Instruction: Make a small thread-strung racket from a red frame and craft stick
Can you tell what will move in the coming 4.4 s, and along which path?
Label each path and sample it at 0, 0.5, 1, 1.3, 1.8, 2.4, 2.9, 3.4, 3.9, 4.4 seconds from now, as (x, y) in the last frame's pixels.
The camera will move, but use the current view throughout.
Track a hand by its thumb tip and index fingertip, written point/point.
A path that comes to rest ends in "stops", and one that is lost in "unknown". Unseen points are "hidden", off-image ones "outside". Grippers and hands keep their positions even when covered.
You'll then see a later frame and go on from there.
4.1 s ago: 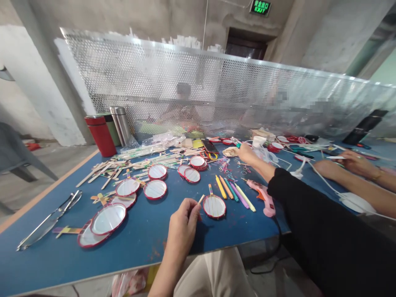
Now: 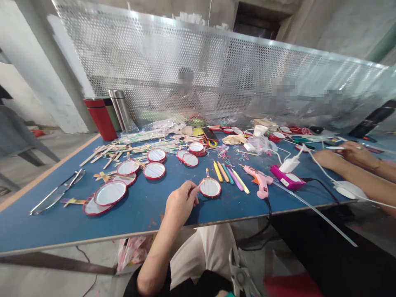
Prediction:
short thin wooden craft stick: (200, 185) (199, 183) (195, 181) (195, 180) (194, 186) (194, 186) (192, 186) (190, 187) (187, 191) (190, 194)
green-handled cutting pliers: (239, 226) (237, 201) (217, 198) (220, 197) (219, 199) (215, 205) (208, 211) (207, 212) (204, 215) (205, 220)
left hand: (198, 188)/(198, 196) (196, 187)/(197, 194) (193, 183)/(196, 191) (193, 183)/(197, 192) (182, 176)/(194, 182) (194, 185)/(198, 195) (193, 186)/(192, 186) (194, 186)/(191, 190) (199, 190)/(196, 194) (200, 190)/(197, 200)

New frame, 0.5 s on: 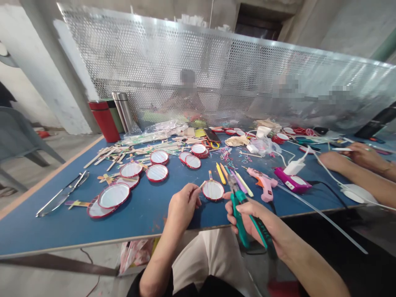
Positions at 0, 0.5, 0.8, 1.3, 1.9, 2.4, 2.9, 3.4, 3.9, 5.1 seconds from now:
short thin wooden craft stick: (202, 186) (198, 183) (198, 183) (197, 189) (197, 189) (195, 189) (193, 190) (190, 194) (193, 197) (202, 194)
green-handled cutting pliers: (241, 205) (221, 202) (224, 200) (223, 202) (218, 208) (212, 215) (211, 216) (207, 218) (208, 224) (221, 219)
left hand: (199, 190)/(200, 197) (196, 186)/(199, 194) (196, 186)/(200, 195) (185, 179)/(197, 185) (197, 188)/(201, 198) (196, 189)/(195, 189) (197, 188)/(194, 193) (202, 193)/(199, 197) (203, 193)/(200, 203) (202, 195)/(200, 209)
right hand: (236, 205)/(228, 196) (215, 205)/(208, 198) (217, 204)/(213, 200) (217, 205)/(210, 197) (213, 216)/(204, 201) (205, 215)/(200, 216) (205, 216)/(198, 216) (201, 228)/(200, 198) (212, 251)/(205, 220) (226, 238)/(212, 216)

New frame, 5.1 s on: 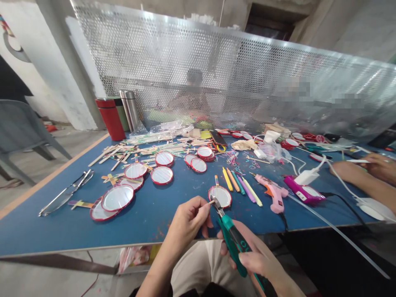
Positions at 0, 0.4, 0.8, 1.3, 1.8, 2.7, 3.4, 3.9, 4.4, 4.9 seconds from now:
short thin wooden craft stick: (210, 203) (212, 205) (214, 212) (216, 213) (204, 206) (198, 213) (187, 204) (186, 204) (188, 207) (189, 209)
green-handled cutting pliers: (230, 231) (231, 233) (232, 241) (235, 241) (225, 232) (217, 239) (227, 228) (212, 230) (208, 230) (209, 231)
left hand: (210, 204)/(207, 218) (210, 206)/(208, 222) (215, 213)/(209, 231) (218, 214)/(214, 228) (203, 207)/(196, 225) (196, 214)/(187, 231) (186, 204)/(187, 215) (183, 203)/(187, 214) (188, 207)/(188, 220) (188, 208)/(191, 220)
right hand: (237, 255)/(220, 227) (240, 258)/(221, 228) (237, 266)/(226, 226) (237, 258)/(225, 224) (231, 250)/(212, 228) (225, 270)/(209, 257) (230, 253)/(218, 236) (212, 249)/(201, 233) (207, 247)/(196, 230) (208, 247)/(196, 235)

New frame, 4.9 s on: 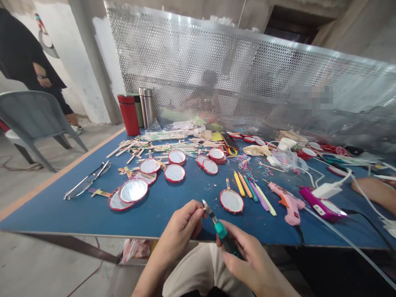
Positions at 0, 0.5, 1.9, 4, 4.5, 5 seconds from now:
short thin wooden craft stick: (203, 209) (203, 207) (199, 205) (209, 214) stops
green-handled cutting pliers: (223, 234) (233, 232) (233, 229) (260, 165) (264, 165) (268, 165)
left hand: (203, 208)/(204, 221) (201, 205)/(203, 221) (196, 202)/(200, 216) (207, 214)/(207, 221) stops
right hand: (223, 250)/(209, 237) (234, 245)/(225, 215) (231, 239)/(219, 224) (255, 164)/(256, 161) unknown

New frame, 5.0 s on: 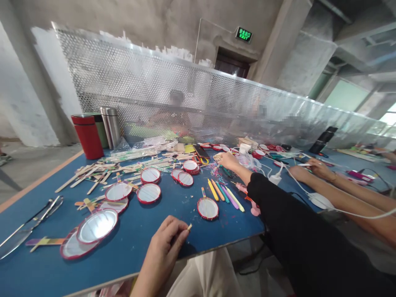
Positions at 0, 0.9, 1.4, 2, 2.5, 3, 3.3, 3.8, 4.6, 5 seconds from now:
short thin wooden craft stick: (189, 227) (198, 233) (198, 233) (196, 226) (195, 223) (195, 224) (194, 224) (193, 220) (195, 211) (195, 210)
pink hot glue gun: (252, 202) (252, 202) (252, 202) (252, 202) (252, 202) (251, 194) (252, 193) (273, 194) (243, 209) (240, 213)
left hand: (188, 229)/(188, 238) (193, 234)/(195, 238) (192, 233)/(192, 240) (188, 228)/(187, 235) (188, 226)/(186, 235) (189, 228)/(187, 237) (188, 228)/(186, 235) (184, 223)/(184, 229) (186, 216)/(189, 221) (187, 216)/(189, 220)
right hand: (215, 159)/(216, 155) (207, 230)/(203, 236) (206, 230)/(202, 234) (224, 221)/(221, 224) (241, 221)/(236, 223) (251, 203)/(256, 207) (252, 200)/(257, 204) (257, 204)/(258, 200) (240, 223)/(233, 218) (236, 218)/(229, 223)

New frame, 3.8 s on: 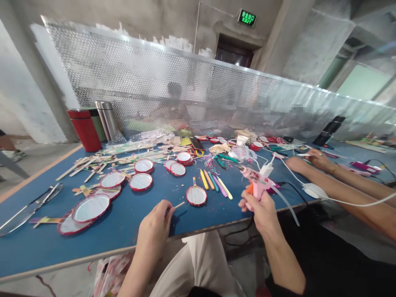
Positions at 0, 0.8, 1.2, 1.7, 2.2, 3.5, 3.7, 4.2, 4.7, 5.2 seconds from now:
short thin wooden craft stick: (179, 205) (182, 198) stops
pink hot glue gun: (259, 181) (226, 195) (223, 198) (213, 207) (210, 212) stops
left hand: (171, 208)/(171, 213) (174, 202)/(177, 206) stops
right hand: (242, 191)/(245, 188) (219, 207)/(215, 203) (216, 202)/(211, 207) (206, 215)/(205, 216) (202, 220)/(202, 221) (200, 219)/(200, 219) stops

